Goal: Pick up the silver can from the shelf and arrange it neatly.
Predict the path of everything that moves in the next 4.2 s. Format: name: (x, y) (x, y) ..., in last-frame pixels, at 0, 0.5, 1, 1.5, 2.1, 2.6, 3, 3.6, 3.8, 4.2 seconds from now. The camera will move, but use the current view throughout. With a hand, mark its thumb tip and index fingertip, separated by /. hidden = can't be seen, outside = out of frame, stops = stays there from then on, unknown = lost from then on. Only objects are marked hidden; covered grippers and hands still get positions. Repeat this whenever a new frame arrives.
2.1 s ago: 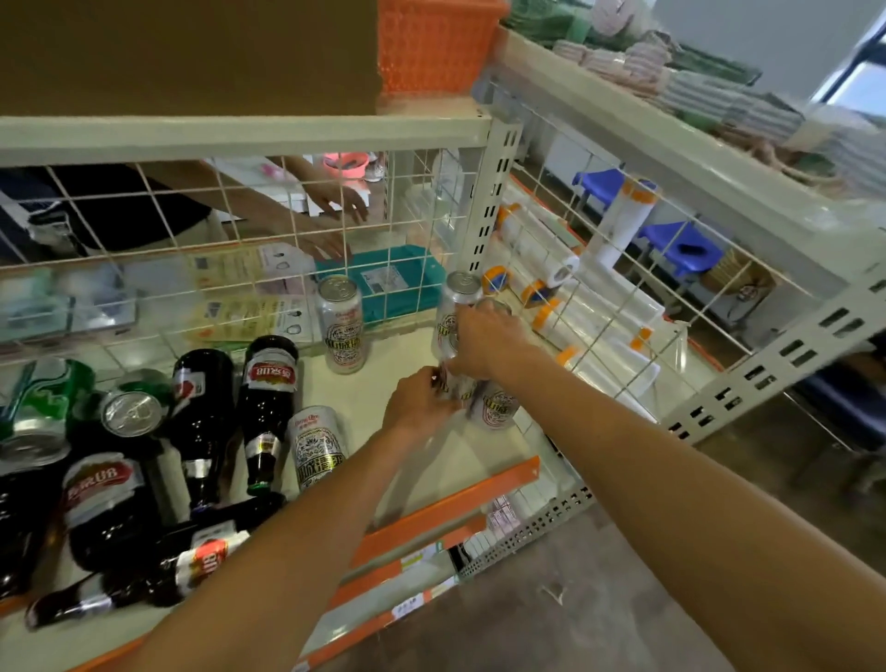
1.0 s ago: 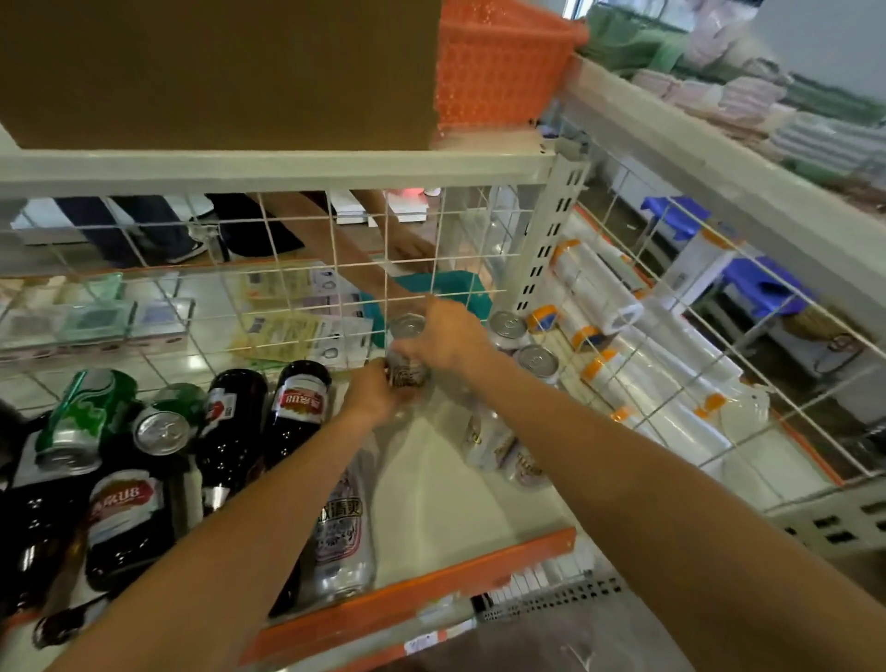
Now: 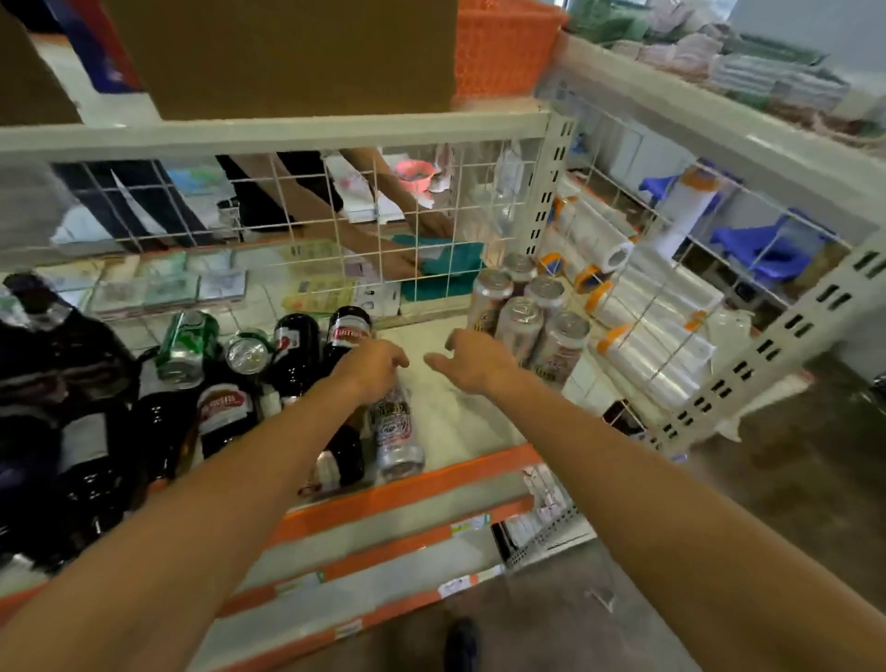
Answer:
silver beer can: (395, 430) (387, 429) (429, 396) (525, 379) (507, 375) (507, 375) (507, 375) hidden hidden hidden
green soda can: (248, 352) (248, 352) (248, 352) (248, 352) (248, 352) (248, 352) (242, 354) (235, 328) (190, 303) outside
left hand: (389, 370)/(405, 363) (368, 407)/(391, 390) (416, 410)/(411, 378) (516, 410)/(501, 403) (452, 373)/(447, 360) (182, 370)/(189, 364) (162, 372)/(163, 358) (166, 367)/(154, 351) (122, 359)/(102, 337) outside
right hand: (427, 355)/(453, 347) (373, 460)/(416, 457) (432, 409)/(462, 395) (514, 372)/(539, 350) (449, 309)/(469, 296) (273, 350)/(294, 336) (239, 380)/(227, 329) (213, 339)/(231, 301) (143, 308)/(169, 271) outside

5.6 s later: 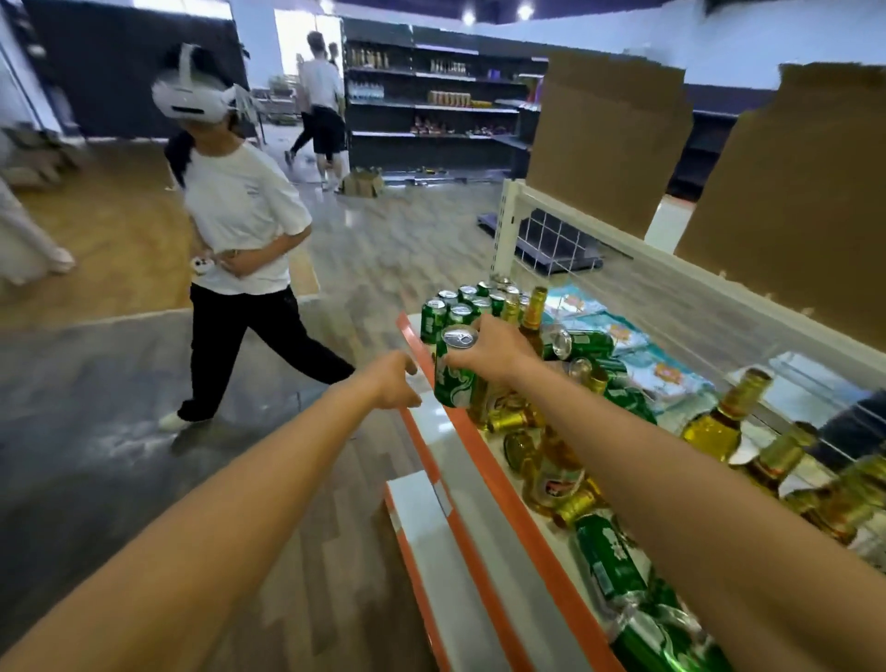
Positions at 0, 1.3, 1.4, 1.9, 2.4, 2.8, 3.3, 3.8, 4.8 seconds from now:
green soda can: (455, 366) (413, 266) (417, 274) (433, 323) (422, 304) stops
left hand: (422, 399)/(412, 367) (405, 272)/(405, 255) (412, 280)/(414, 265) (418, 323)/(418, 314) (408, 300)/(421, 295) (463, 256)/(480, 249) (561, 318)/(601, 306) outside/(821, 657) outside
right hand: (441, 357)/(468, 347) (395, 251)/(413, 250) (402, 251)/(419, 252) (444, 265)/(455, 273) (453, 270)/(467, 282) (482, 249)/(502, 257) (590, 335)/(629, 350) outside outside

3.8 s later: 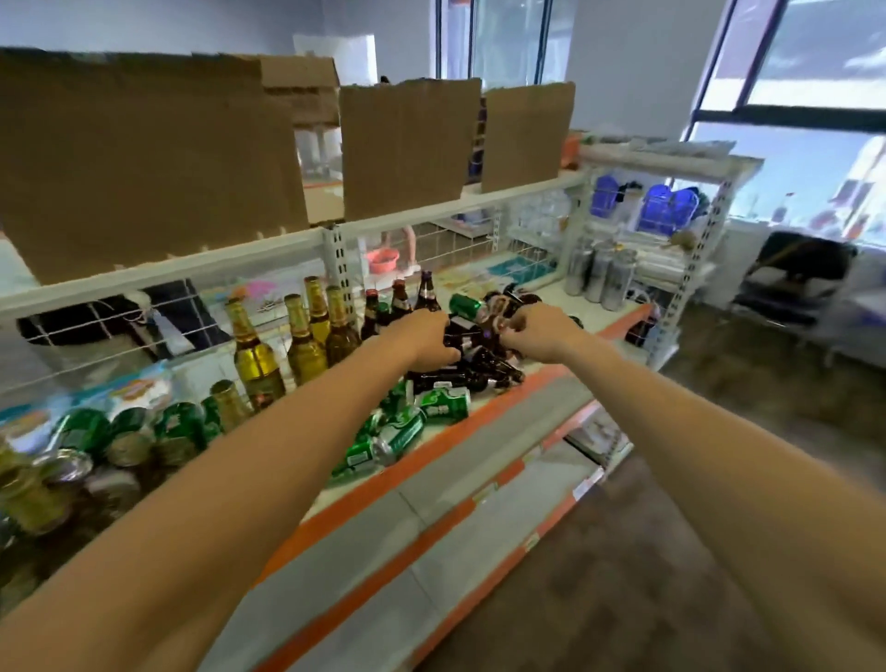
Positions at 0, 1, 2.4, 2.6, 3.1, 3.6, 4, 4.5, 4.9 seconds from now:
green soda can: (468, 308) (476, 296) (489, 283) (481, 275) (427, 319) (281, 321) (83, 417) outside outside
left hand: (462, 351)/(445, 323) (475, 306)/(468, 294) (475, 299)/(461, 282) (461, 296)/(447, 282) (407, 340)/(384, 319) (244, 360)/(194, 336) (27, 507)/outside outside outside
right hand: (500, 337)/(514, 346) (495, 296)/(505, 301) (484, 277)/(492, 275) (476, 268)/(486, 262) (418, 312)/(427, 293) (268, 320)/(271, 299) (48, 421)/(83, 392) outside outside

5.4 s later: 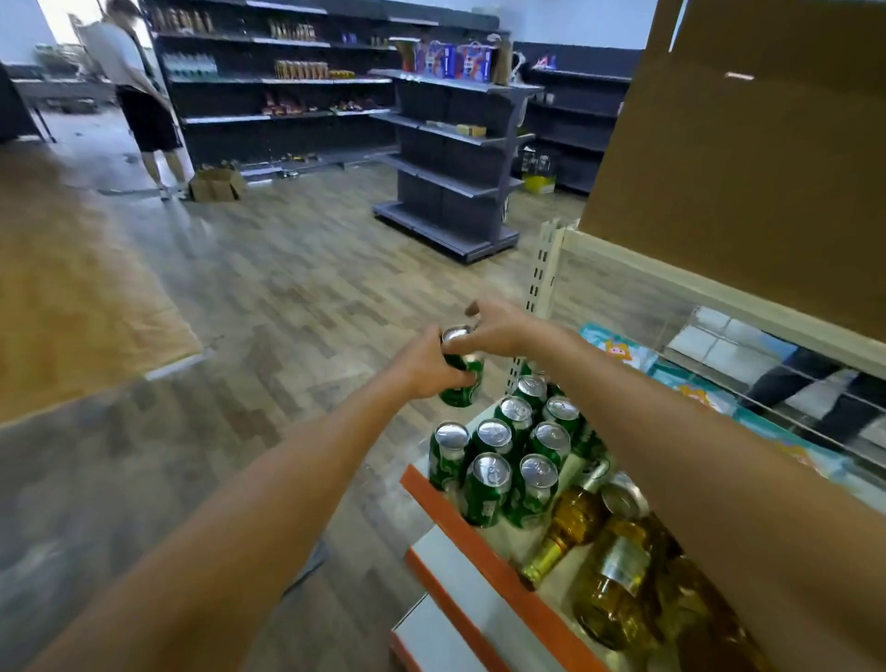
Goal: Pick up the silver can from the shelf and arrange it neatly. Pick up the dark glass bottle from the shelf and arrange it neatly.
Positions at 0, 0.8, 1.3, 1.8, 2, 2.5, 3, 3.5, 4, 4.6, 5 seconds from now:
green soda can: (461, 367) (479, 408) (474, 406) (474, 406) hidden hidden hidden hidden hidden hidden hidden
left hand: (477, 380)/(455, 346) (472, 425)/(478, 400) (468, 399)/(490, 370) (537, 382)/(557, 355) (579, 409)/(599, 378) (883, 521)/outside unknown
right hand: (442, 344)/(467, 317) (511, 347)/(531, 348) (525, 357)/(549, 360) (565, 391)/(590, 394) (605, 420)/(638, 423) outside unknown

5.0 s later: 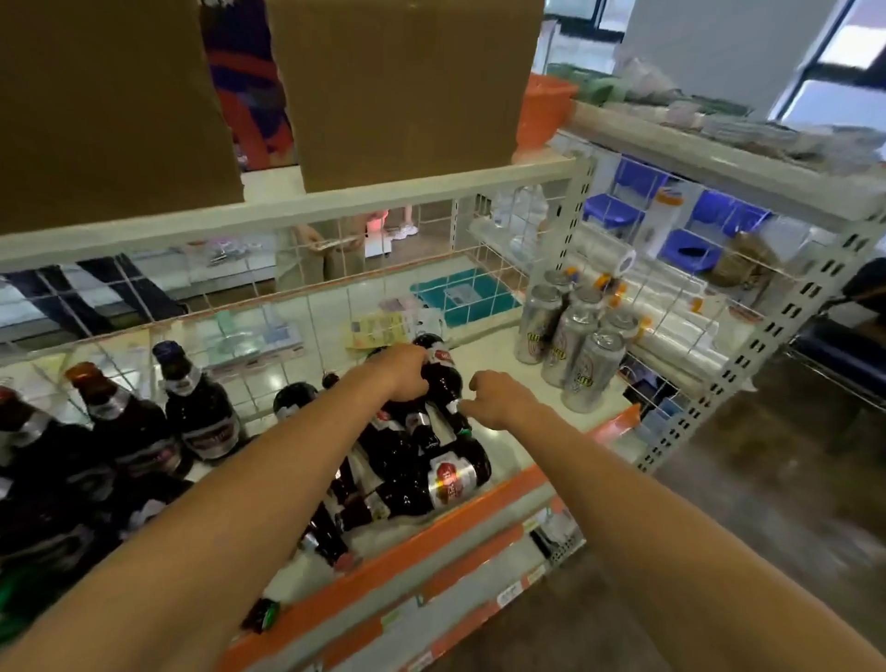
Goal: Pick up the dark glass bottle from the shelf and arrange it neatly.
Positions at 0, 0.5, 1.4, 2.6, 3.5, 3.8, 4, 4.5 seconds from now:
dark bottle with green cap: (442, 377) (437, 371) (434, 339) stops
dark bottle with purple cap: (429, 484) (429, 484) (429, 484) (445, 475) (498, 423) (498, 379) (494, 364) (487, 367)
left hand: (426, 387)/(424, 371) (409, 376)/(408, 374) (444, 347)/(423, 341) (331, 486)/(323, 461) (493, 444)/(458, 406) (482, 399)/(451, 374) (473, 389)/(446, 362) (401, 399)/(391, 378)
right hand: (460, 404)/(474, 389) (441, 415)/(456, 408) (431, 308)/(438, 291) (368, 512)/(359, 485) (466, 395)/(466, 371) (470, 362)/(477, 342) (460, 349)/(463, 330) (446, 398)/(448, 395)

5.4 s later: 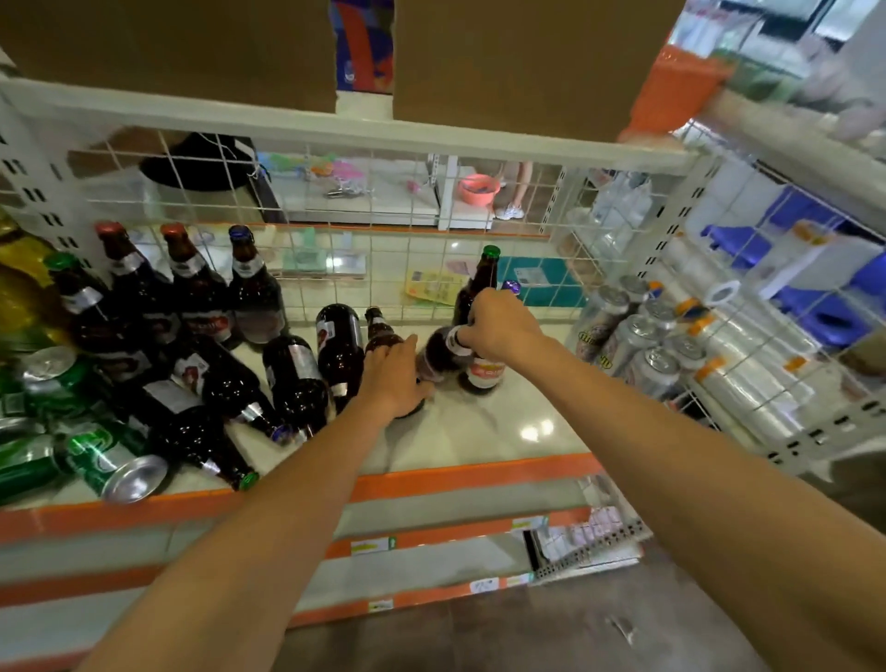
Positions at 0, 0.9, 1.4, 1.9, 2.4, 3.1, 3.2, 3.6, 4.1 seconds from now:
dark bottle with purple cap: (448, 348) (456, 376) stops
dark bottle with orange cap: (389, 353) (389, 353) (399, 367) (399, 335) (410, 301) (396, 297) stops
dark bottle with orange cap: (339, 351) (339, 351) (339, 351) (339, 351) (339, 351) (352, 354) (350, 344) (334, 302) (313, 300)
left hand: (435, 383)/(411, 334) (391, 376)/(385, 366) (400, 373)/(379, 382) (413, 367)/(402, 359) (390, 330)/(386, 319) (336, 358)/(358, 337) (337, 357)/(357, 330) (347, 314)/(321, 306) (293, 332)/(296, 335)
right hand: (466, 331)/(484, 331) (408, 306)/(415, 307) (381, 319)/(381, 321) (370, 295)/(385, 284) (414, 271)/(423, 258) (348, 401)/(355, 402) (354, 381)/(365, 384) (333, 269)/(344, 265) (308, 267)/(326, 242)

